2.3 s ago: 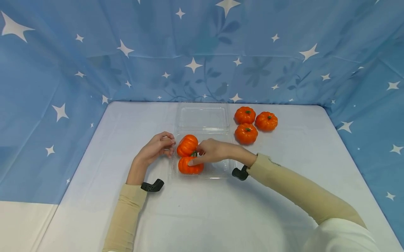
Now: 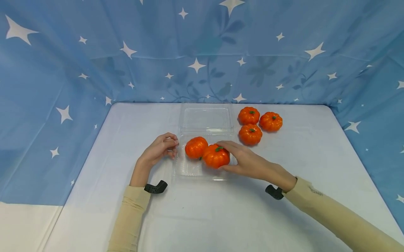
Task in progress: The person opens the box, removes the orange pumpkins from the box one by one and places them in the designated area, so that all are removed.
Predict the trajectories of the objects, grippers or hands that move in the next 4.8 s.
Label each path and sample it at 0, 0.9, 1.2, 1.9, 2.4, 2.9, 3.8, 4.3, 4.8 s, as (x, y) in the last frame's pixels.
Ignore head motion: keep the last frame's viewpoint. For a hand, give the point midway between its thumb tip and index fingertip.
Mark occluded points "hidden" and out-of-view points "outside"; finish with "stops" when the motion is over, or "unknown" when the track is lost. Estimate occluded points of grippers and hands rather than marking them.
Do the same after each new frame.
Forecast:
small orange pumpkin: (216, 156) (247, 144) (259, 139) (276, 136) (275, 136) (273, 136) stops
right hand: (222, 157) (254, 146) (266, 141) (283, 138) (282, 139) (280, 139) (275, 134) (258, 130) (237, 130)

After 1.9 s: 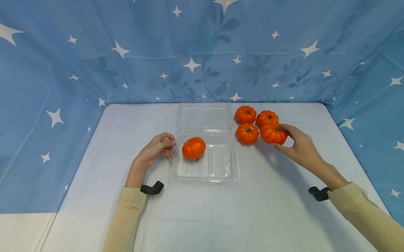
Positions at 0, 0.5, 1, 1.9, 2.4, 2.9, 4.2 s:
right hand: (280, 136) (279, 137) (277, 137) (272, 133) (255, 129) (234, 130) (204, 145)

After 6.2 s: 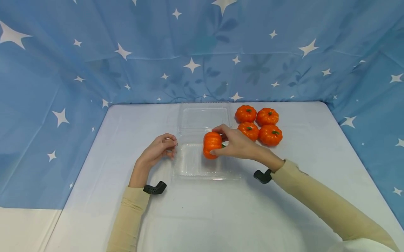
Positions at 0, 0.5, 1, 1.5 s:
small orange pumpkin: (213, 145) (224, 143) (242, 142) (258, 146)
right hand: (215, 142) (224, 138) (242, 141) (259, 147)

